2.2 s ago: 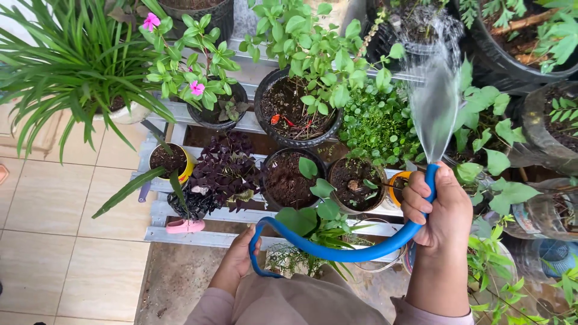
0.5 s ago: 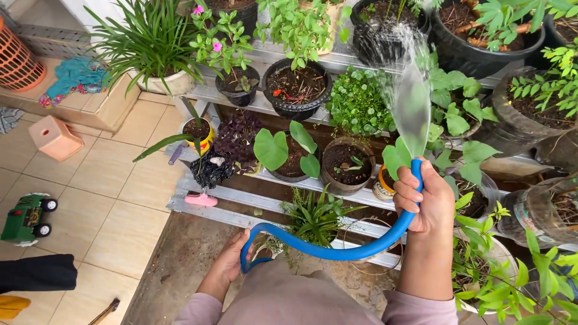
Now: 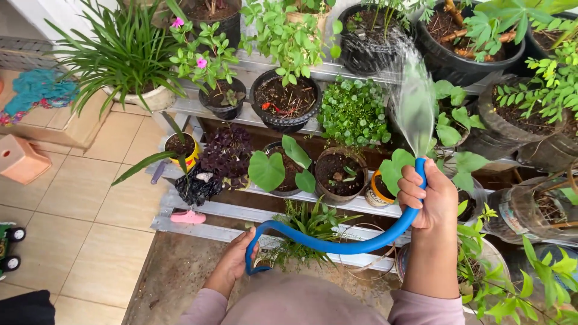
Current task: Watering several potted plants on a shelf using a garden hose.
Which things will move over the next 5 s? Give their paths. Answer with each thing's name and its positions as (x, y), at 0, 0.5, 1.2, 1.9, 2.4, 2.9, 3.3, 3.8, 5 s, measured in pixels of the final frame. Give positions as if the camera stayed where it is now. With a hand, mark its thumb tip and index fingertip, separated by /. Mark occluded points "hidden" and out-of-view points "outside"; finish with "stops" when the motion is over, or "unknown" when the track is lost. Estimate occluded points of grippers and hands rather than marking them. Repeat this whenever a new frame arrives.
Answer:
blue garden hose: (341, 248) (321, 210) (287, 181) (284, 175) (280, 172) (278, 170) (278, 171) (278, 171) (283, 174)
left hand: (254, 229)/(255, 239) (245, 211)/(250, 222) (233, 204)/(241, 214) (233, 199)/(239, 209) (227, 200)/(235, 211) stops
right hand: (431, 160)/(424, 163) (402, 109)/(395, 114) (344, 65)/(337, 72) (337, 67)/(331, 73) (332, 63)/(325, 69) (331, 61)/(323, 68) (332, 61)/(324, 67) (331, 62)/(321, 69) (339, 64)/(332, 71)

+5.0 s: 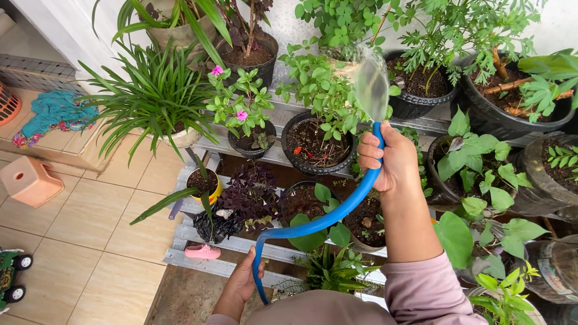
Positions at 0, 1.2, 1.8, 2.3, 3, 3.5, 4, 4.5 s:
blue garden hose: (316, 226) (354, 251) (377, 274) (390, 304) (398, 324) (369, 306) (297, 258) (279, 249)
left hand: (252, 246)/(259, 258) (269, 255)/(273, 267) (279, 278)/(282, 289) (287, 303)/(288, 312) (286, 324)/outside (266, 293)/(268, 303) (217, 278)/(224, 287) (209, 265)/(214, 276)
right hand: (386, 122)/(378, 128) (463, 164)/(453, 169) (492, 183)/(482, 192) (508, 210)/(500, 220) (503, 228)/(498, 241) (482, 208)/(473, 218) (375, 163)/(364, 169) (353, 158)/(343, 162)

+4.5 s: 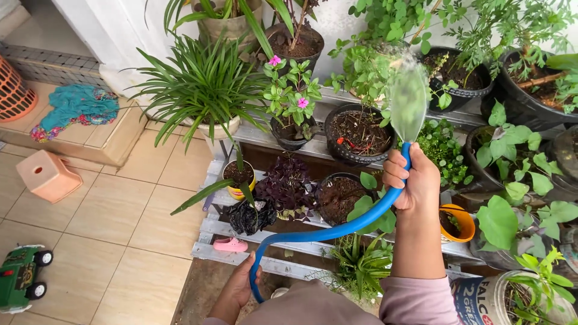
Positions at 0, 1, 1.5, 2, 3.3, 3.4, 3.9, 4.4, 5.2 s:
blue garden hose: (332, 233) (298, 238) (305, 229) (302, 230) (308, 230) (310, 234) (321, 259) (326, 281) (323, 285)
left hand: (252, 252)/(256, 264) (236, 256)/(244, 266) (238, 255)/(246, 264) (238, 254)/(246, 263) (242, 263)/(249, 273) (242, 264)/(249, 274) (237, 274)/(246, 283) (238, 282)/(244, 290) (236, 288)/(242, 296)
right hand: (416, 143)/(407, 147) (347, 132)/(345, 137) (352, 124)/(349, 128) (346, 124)/(344, 126) (351, 122)/(349, 127) (355, 125)/(353, 129) (364, 159)/(359, 159) (366, 187)/(365, 192) (361, 197)/(361, 200)

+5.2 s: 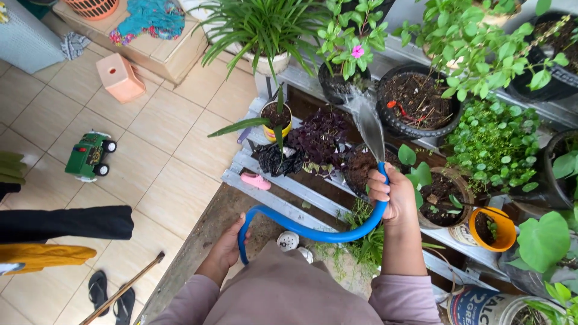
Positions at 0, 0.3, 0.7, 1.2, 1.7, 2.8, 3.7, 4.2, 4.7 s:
blue garden hose: (322, 237) (315, 242) (315, 249) (315, 249) (310, 242) (268, 203) (248, 169) (246, 165) (241, 164)
left hand: (244, 215)/(248, 224) (239, 216)/(244, 226) (241, 217)/(246, 227) (244, 217)/(247, 227) (239, 219)/(243, 227) (211, 181)/(218, 188) (200, 161)/(206, 169) (198, 156)/(203, 165) (193, 149)/(198, 155)
right hand: (387, 165)/(385, 168) (380, 173)/(378, 180) (376, 193)/(374, 202) (371, 204)/(370, 213) (368, 204)/(367, 213) (324, 157)/(321, 164) (301, 132)/(295, 138) stops

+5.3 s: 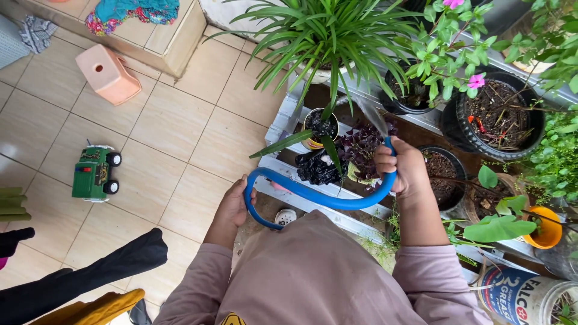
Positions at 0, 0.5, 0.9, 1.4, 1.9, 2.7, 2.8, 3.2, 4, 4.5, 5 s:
blue garden hose: (321, 200) (326, 211) (326, 208) (323, 211) (323, 208) (320, 204) (321, 202) (322, 199) (322, 196) stops
left hand: (244, 176)/(251, 181) (247, 186)/(254, 192) (245, 191)/(253, 196) (246, 191)/(253, 197) (246, 189)/(254, 195) (246, 188)/(254, 195) (246, 187)/(254, 195) (249, 184)/(256, 192) stops
right hand: (394, 136)/(389, 146) (394, 130)/(396, 134) (390, 123)/(391, 128) (385, 122)/(384, 126) (384, 117)/(385, 122) (381, 119)/(383, 122) (385, 119)/(386, 120) (391, 118)/(393, 120) (389, 117)/(391, 118) (386, 116)/(388, 117) (385, 115)/(386, 119)

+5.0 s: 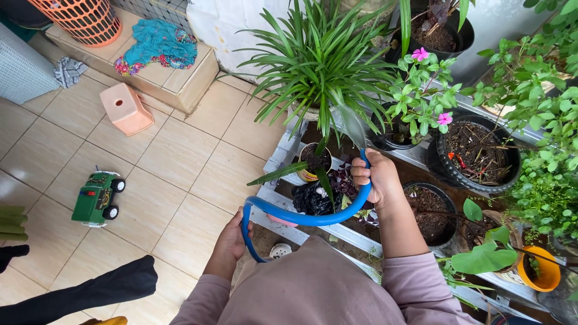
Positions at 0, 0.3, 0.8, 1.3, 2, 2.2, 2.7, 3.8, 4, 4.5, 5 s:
blue garden hose: (307, 220) (307, 218) (306, 218) (307, 215) (327, 191) (327, 188) (328, 180) (322, 174) stops
left hand: (239, 207)/(246, 212) (240, 207)/(247, 213) (239, 208)/(246, 213) (239, 207)/(245, 213) (253, 211)/(260, 218) stops
right hand: (368, 150)/(368, 152) (367, 147)/(368, 149) (366, 146)/(367, 148) (370, 142)/(371, 142) (420, 75)/(416, 79) (420, 75)/(414, 78) (421, 64)/(417, 67) (405, 53)/(404, 57) (407, 54)/(406, 56) stops

